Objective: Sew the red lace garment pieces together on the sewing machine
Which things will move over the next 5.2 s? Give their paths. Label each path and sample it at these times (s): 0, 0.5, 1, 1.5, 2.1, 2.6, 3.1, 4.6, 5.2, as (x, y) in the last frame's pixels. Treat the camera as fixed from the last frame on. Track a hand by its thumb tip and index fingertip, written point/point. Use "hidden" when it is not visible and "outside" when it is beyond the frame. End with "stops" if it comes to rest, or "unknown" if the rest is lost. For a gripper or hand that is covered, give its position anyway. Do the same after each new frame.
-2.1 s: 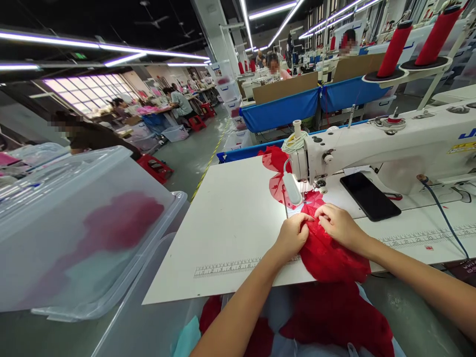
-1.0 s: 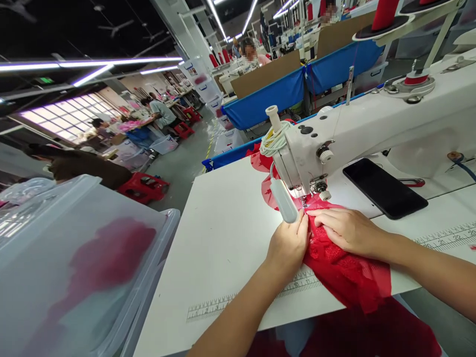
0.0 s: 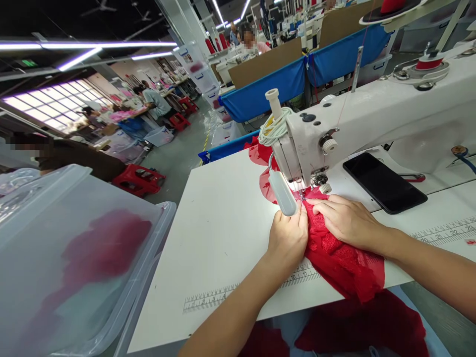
red lace garment piece: (338, 254) (338, 253) (338, 251) (338, 248) (338, 247) (339, 246) (336, 245) (336, 240) (333, 238)
left hand: (296, 219)/(303, 209) (295, 219)/(303, 210) (294, 221)/(304, 208) (295, 219)/(302, 207) (307, 224)/(309, 229) (330, 248)/(314, 218) (328, 248)/(314, 215) (325, 244)/(312, 218) (324, 243)/(312, 213)
right hand: (329, 216)/(316, 216) (328, 214)/(313, 213) (327, 211)/(314, 213) (318, 213)/(314, 212) (327, 217)/(313, 213) (332, 216)/(321, 222) (334, 216)/(324, 223) (330, 212)/(329, 225) (331, 208)/(328, 221)

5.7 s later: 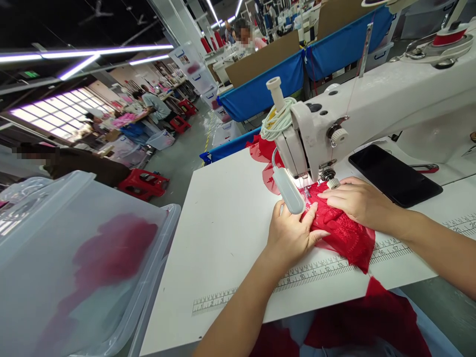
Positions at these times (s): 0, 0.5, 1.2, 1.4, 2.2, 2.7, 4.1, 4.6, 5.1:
red lace garment piece: (339, 228) (341, 230) (339, 229) (338, 226) (336, 221) (338, 217) (331, 215) (325, 200) (330, 194)
left hand: (325, 230)/(315, 204) (330, 231)/(319, 215) (331, 235)/(318, 208) (328, 232)/(315, 207) (333, 237)/(318, 211) (332, 235)/(320, 215) (311, 221)/(317, 222) (308, 207)/(311, 207) (306, 201)/(309, 209)
right hand: (337, 198)/(326, 209) (333, 211)/(325, 218) (336, 206)/(329, 215) (336, 204)/(327, 213) (334, 195)/(340, 189) (344, 194)/(346, 188) (334, 207)/(336, 215) (334, 199)/(328, 193) (345, 194)/(335, 183)

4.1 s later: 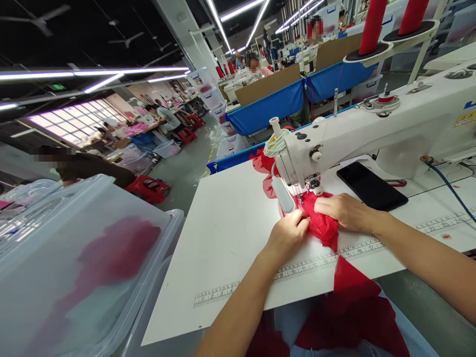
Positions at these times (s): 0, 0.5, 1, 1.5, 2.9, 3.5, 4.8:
red lace garment piece: (319, 220) (314, 207) (318, 202) (318, 203) (319, 223) stops
left hand: (301, 224)/(308, 226) (299, 212)/(302, 212) (298, 207)/(300, 214) (307, 214)/(298, 216) (297, 225)/(308, 213) stops
right hand: (321, 213)/(323, 220) (321, 206)/(316, 201) (329, 201)/(321, 192) (326, 197)/(318, 195) (322, 211)/(315, 216) (326, 208)/(317, 215) (330, 209)/(310, 210)

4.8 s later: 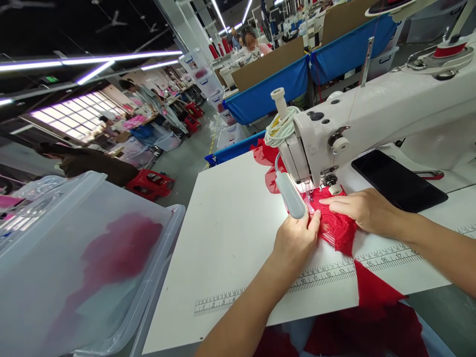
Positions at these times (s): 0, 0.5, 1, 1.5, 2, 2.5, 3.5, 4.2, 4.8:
red lace garment piece: (332, 222) (330, 221) (332, 221) (332, 218) (333, 216) (331, 216) (332, 213) (323, 204) (322, 202)
left hand: (304, 223)/(316, 211) (303, 223)/(315, 209) (308, 222)/(314, 229) (345, 250)/(320, 216) (349, 257)/(321, 214) (342, 248)/(318, 211) (311, 222)/(323, 227) (305, 220)/(303, 221) (312, 209)/(317, 213)

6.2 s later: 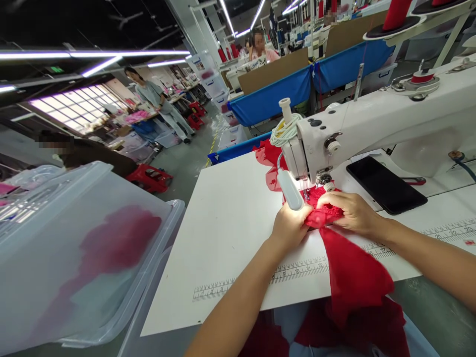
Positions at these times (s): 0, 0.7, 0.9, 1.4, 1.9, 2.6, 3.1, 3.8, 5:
red lace garment piece: (318, 209) (322, 208) (322, 210) (322, 209) (321, 208) (321, 207) (321, 207) (321, 206) (314, 199)
left hand: (308, 216)/(309, 223) (325, 232)/(316, 220) (330, 234)/(316, 218) (328, 233)/(317, 215) (324, 228)/(314, 209) (332, 239)/(315, 209) (328, 234)/(312, 207) (301, 215)/(315, 215) (310, 214)/(315, 213)
right hand: (322, 213)/(320, 212) (341, 203)/(336, 215) (344, 203)/(337, 214) (342, 204)/(337, 214) (341, 201)/(336, 211) (343, 201)/(336, 210) (343, 201)/(335, 208) (334, 212)/(319, 208) (321, 202)/(322, 209)

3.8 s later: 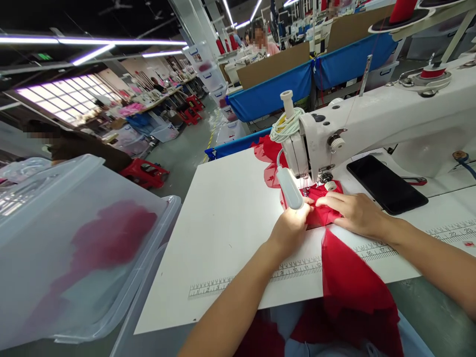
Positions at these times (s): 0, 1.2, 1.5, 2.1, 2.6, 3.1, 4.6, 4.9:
red lace garment piece: (321, 205) (314, 198) (315, 199) (314, 203) (317, 199) (315, 201) (318, 204) (318, 204)
left hand: (300, 214)/(314, 214) (309, 213)/(315, 213) (310, 207)/(313, 213) (312, 210)/(312, 218) (308, 207)/(311, 214) (309, 210)/(311, 220) (326, 234)/(314, 230) (329, 236)/(318, 225)
right hand: (333, 211)/(318, 208) (321, 201)/(321, 208) (321, 207)/(316, 204) (320, 211)/(320, 210) (332, 203)/(324, 204) (324, 211)/(322, 212) (336, 206)/(334, 219) (335, 205)/(333, 218)

